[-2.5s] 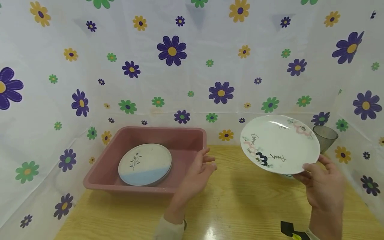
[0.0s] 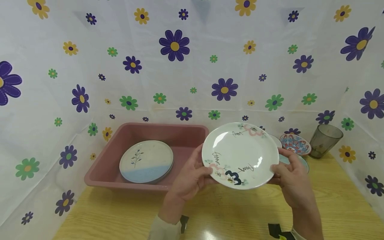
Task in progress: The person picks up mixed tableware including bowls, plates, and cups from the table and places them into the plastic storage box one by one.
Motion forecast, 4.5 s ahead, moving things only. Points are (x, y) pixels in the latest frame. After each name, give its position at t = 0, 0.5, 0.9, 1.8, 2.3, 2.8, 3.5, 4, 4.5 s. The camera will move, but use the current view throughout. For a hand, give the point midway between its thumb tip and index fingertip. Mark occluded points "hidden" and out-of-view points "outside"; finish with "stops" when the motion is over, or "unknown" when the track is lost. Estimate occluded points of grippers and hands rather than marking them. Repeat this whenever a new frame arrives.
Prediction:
white plate with floral pattern and lettering: (240, 155) (231, 152) (219, 150) (203, 151) (190, 148) (181, 143) (159, 138) (153, 139) (148, 141)
left hand: (204, 152) (193, 150) (183, 148) (168, 150) (158, 149) (151, 148) (133, 145) (129, 146) (125, 146)
right hand: (262, 155) (253, 150) (242, 150) (226, 151) (217, 156) (207, 160) (218, 155) (217, 158) (215, 160)

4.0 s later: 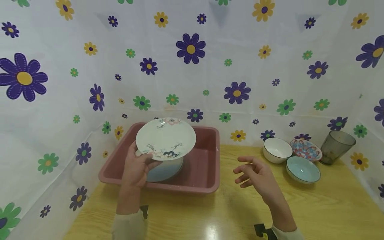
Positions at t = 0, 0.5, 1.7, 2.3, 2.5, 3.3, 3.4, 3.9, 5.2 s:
white plate with floral pattern and lettering: (166, 139) (161, 141) (157, 150) (157, 151) (157, 152) (157, 154) (157, 154) (156, 154) hidden
left hand: (143, 145) (139, 145) (136, 150) (136, 151) (136, 151) (137, 152) (137, 152) (134, 154) unknown
right hand: (230, 160) (228, 162) (211, 173) (208, 167) stops

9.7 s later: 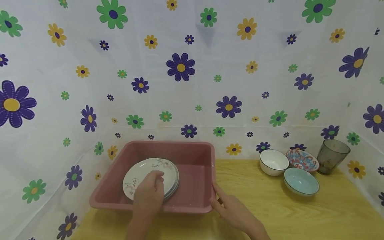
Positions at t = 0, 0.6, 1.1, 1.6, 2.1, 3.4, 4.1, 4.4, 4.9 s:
left hand: (157, 172) (167, 175) (174, 177) (177, 178) (178, 180) (192, 189) (192, 190) (189, 188) (188, 188)
right hand: (203, 184) (203, 184) (207, 186) (229, 181) (263, 166) (303, 174) (302, 181) (304, 183) (309, 187)

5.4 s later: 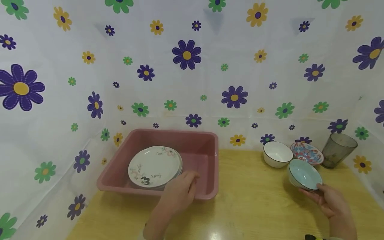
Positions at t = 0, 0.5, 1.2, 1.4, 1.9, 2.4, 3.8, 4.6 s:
light blue bowl with dark rim: (305, 175) (302, 167) (284, 160) (281, 159) (276, 158) (268, 158) (250, 161) (239, 168)
left hand: (191, 176) (192, 176) (191, 177) (190, 175) (192, 176) (194, 173) (213, 162) (215, 162)
right hand: (305, 179) (302, 172) (284, 164) (282, 162) (277, 159) (269, 156) (254, 157) (243, 160)

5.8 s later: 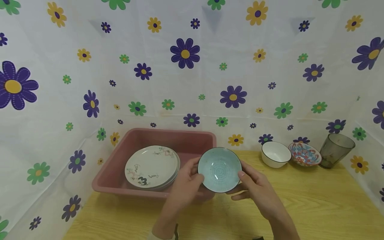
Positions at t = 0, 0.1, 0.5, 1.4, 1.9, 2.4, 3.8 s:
light blue bowl with dark rim: (220, 170) (219, 169) (217, 167) (202, 157) (193, 144) (192, 142) (194, 150)
left hand: (196, 163) (196, 163) (193, 161) (179, 153) (174, 141) (174, 141) (178, 150)
right hand: (227, 161) (226, 161) (224, 160) (212, 163) (203, 172) (207, 173) (202, 176)

